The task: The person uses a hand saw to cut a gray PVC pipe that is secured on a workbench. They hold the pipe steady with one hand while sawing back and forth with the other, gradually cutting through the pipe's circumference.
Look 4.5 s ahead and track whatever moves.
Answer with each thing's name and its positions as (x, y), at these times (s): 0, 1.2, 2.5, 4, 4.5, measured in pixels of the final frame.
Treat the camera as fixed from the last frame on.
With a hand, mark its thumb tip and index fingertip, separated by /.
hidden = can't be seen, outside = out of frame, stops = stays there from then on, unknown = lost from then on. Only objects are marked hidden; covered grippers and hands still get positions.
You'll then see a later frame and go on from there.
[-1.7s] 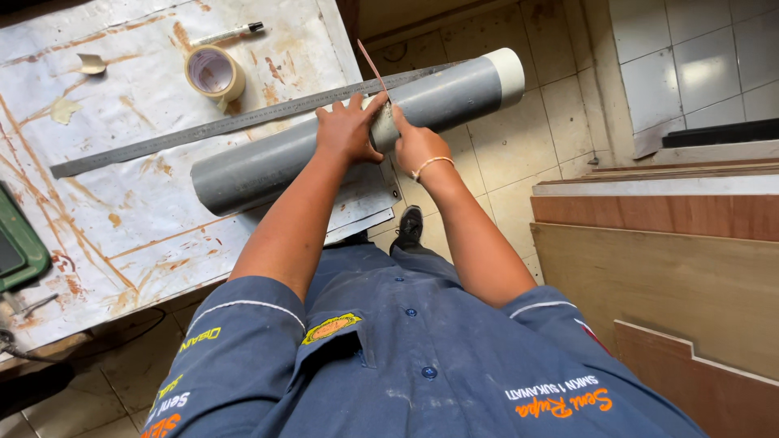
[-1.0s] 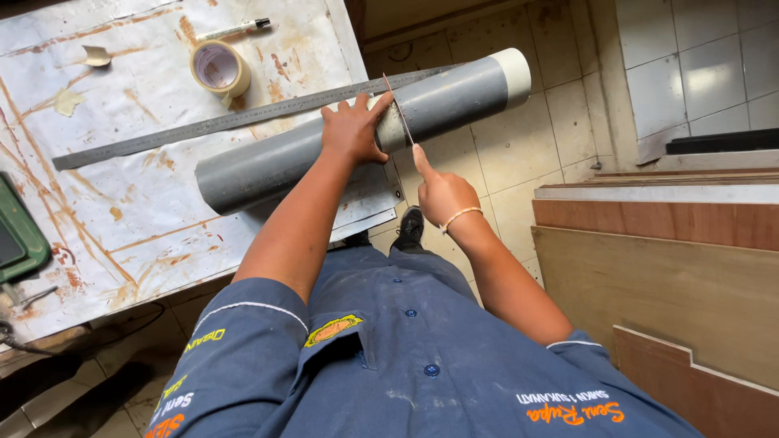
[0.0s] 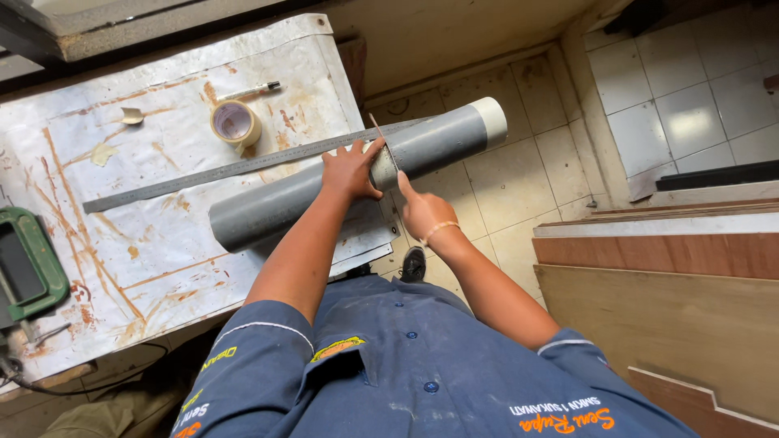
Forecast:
thin hand saw blade: (386, 146) (377, 120) (386, 142) (378, 121) (377, 123)
right hand: (409, 207)/(399, 177) (399, 175)/(390, 152) (411, 204)/(400, 174) (399, 182)/(392, 153) (402, 185)/(393, 155)

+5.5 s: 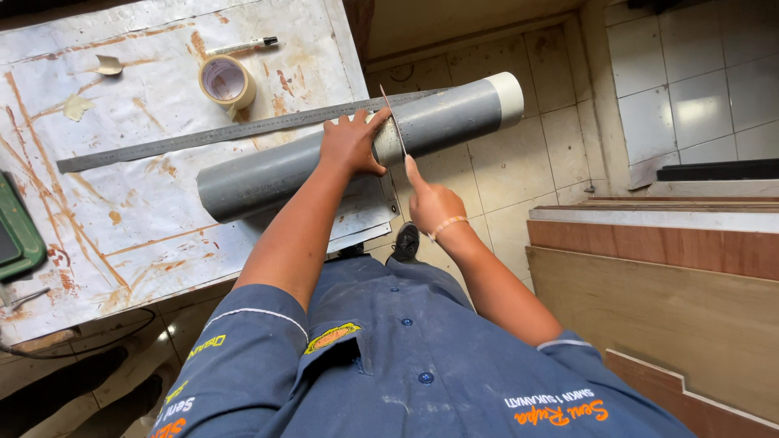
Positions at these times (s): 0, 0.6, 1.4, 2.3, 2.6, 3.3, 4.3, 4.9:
thin hand saw blade: (394, 122) (398, 132) (387, 90) (396, 125) (386, 92) (395, 121) (398, 122) (391, 101)
right hand: (417, 197)/(407, 160) (421, 205)/(411, 169) (396, 145)/(396, 116) (417, 196)/(407, 160) (402, 156)/(397, 126) (418, 194)/(408, 156) (422, 196)/(411, 160) (410, 171)/(405, 135)

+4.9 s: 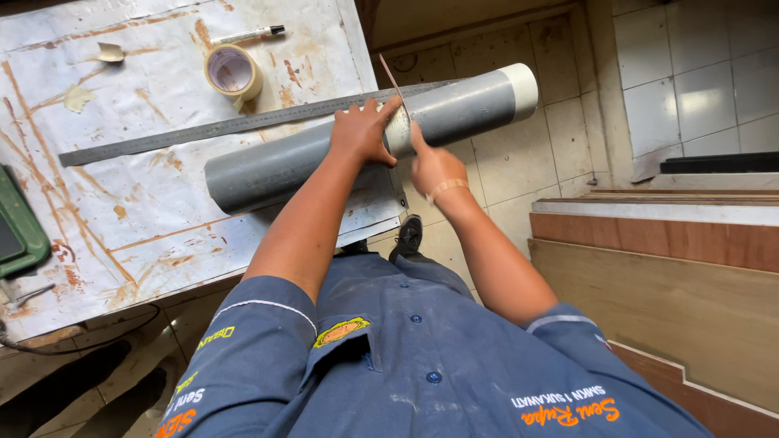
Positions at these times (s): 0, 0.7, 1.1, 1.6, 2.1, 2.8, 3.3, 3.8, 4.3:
left hand: (394, 164)/(397, 101) (392, 163)/(397, 99) (390, 163)/(398, 100) (393, 148)/(379, 89) (392, 165)/(404, 107) (394, 172)/(404, 117) (390, 173)/(403, 112) (397, 170)/(401, 107) (398, 173)/(402, 107)
right hand: (418, 160)/(412, 124) (410, 146)/(407, 113) (405, 135)/(400, 105) (419, 158)/(409, 124) (415, 143)/(408, 113) (421, 158)/(417, 132) (421, 152)/(413, 125) (428, 167)/(421, 132) (430, 176)/(423, 142)

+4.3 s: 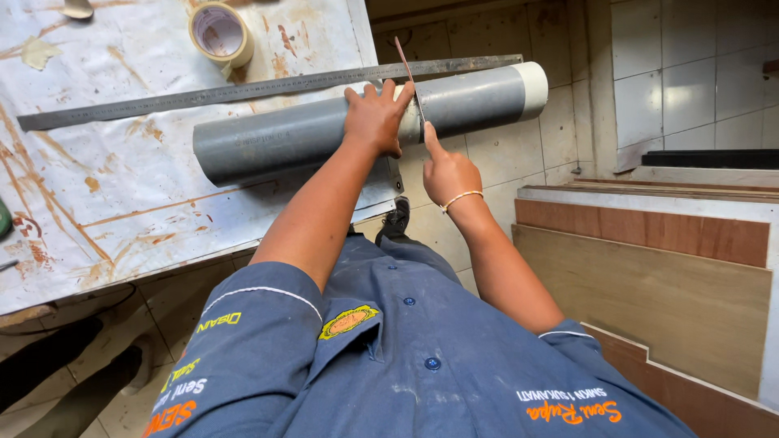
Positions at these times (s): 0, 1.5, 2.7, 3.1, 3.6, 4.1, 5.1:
thin hand saw blade: (413, 82) (406, 60) (403, 56) (408, 68) (411, 71) (412, 84) (414, 82)
left hand: (398, 158)/(407, 89) (399, 155)/(407, 87) (396, 155)/(407, 85) (400, 156)/(408, 86) (400, 150)/(402, 82) (399, 154)/(403, 86) (383, 158)/(384, 92)
right hand: (433, 164)/(427, 127) (425, 138)/(419, 101) (427, 129)/(414, 88) (433, 147)/(421, 106) (424, 147)/(417, 114) (445, 160)/(427, 122) (431, 156)/(426, 123)

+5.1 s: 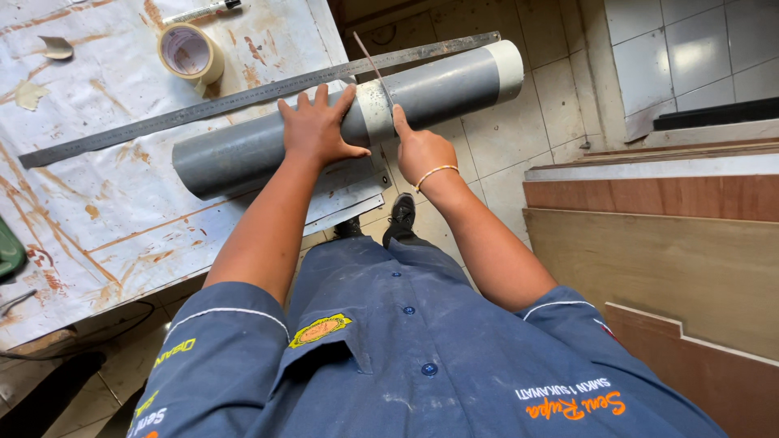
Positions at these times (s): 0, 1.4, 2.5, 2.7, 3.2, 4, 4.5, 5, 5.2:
gray PVC pipe with tape bands: (354, 118) (358, 138) (356, 138) (354, 146) (355, 141) stops
thin hand saw blade: (379, 73) (378, 88) (377, 87) (388, 107) (379, 102) (385, 112) (385, 104) (379, 94) (380, 92)
left hand: (362, 153)/(353, 87) (366, 173)/(353, 112) (358, 133)/(351, 113) (360, 139)/(353, 118) (358, 131)/(346, 116) (355, 127)/(344, 110) (359, 132)/(348, 113) stops
right hand: (407, 145)/(398, 113) (402, 159)/(396, 126) (407, 156)/(394, 122) (406, 177)/(400, 144) (406, 170)/(397, 138) (417, 187)/(401, 149) (410, 171)/(401, 138) (404, 154)/(395, 124) (408, 159)/(397, 123)

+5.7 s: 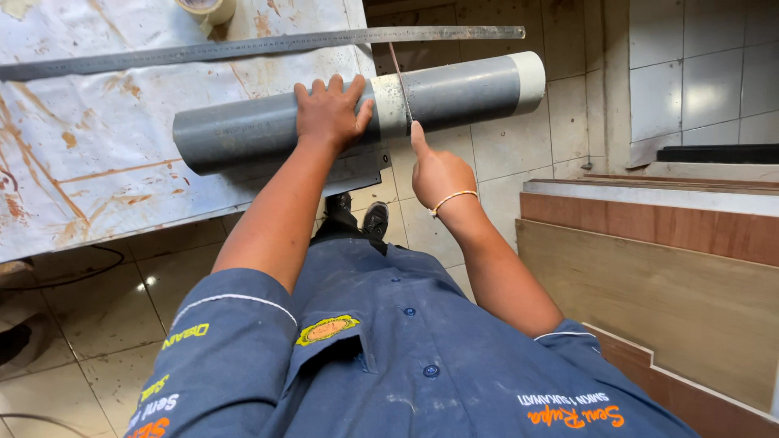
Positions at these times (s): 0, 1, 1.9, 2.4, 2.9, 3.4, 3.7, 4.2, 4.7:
thin hand saw blade: (403, 84) (405, 75) (393, 47) (402, 75) (406, 79) (397, 54) (407, 98) (406, 90) (403, 77)
left hand: (368, 103)/(359, 80) (385, 145)/(399, 80) (384, 146)/(399, 79) (386, 156)/(402, 85) stops
right hand: (427, 166)/(415, 126) (421, 160)/(415, 120) (415, 126)/(407, 85) (423, 156)/(413, 113) (422, 158)/(417, 117) (414, 140)/(407, 92) (427, 185)/(418, 144) (423, 178)/(415, 134) (424, 165)/(415, 119)

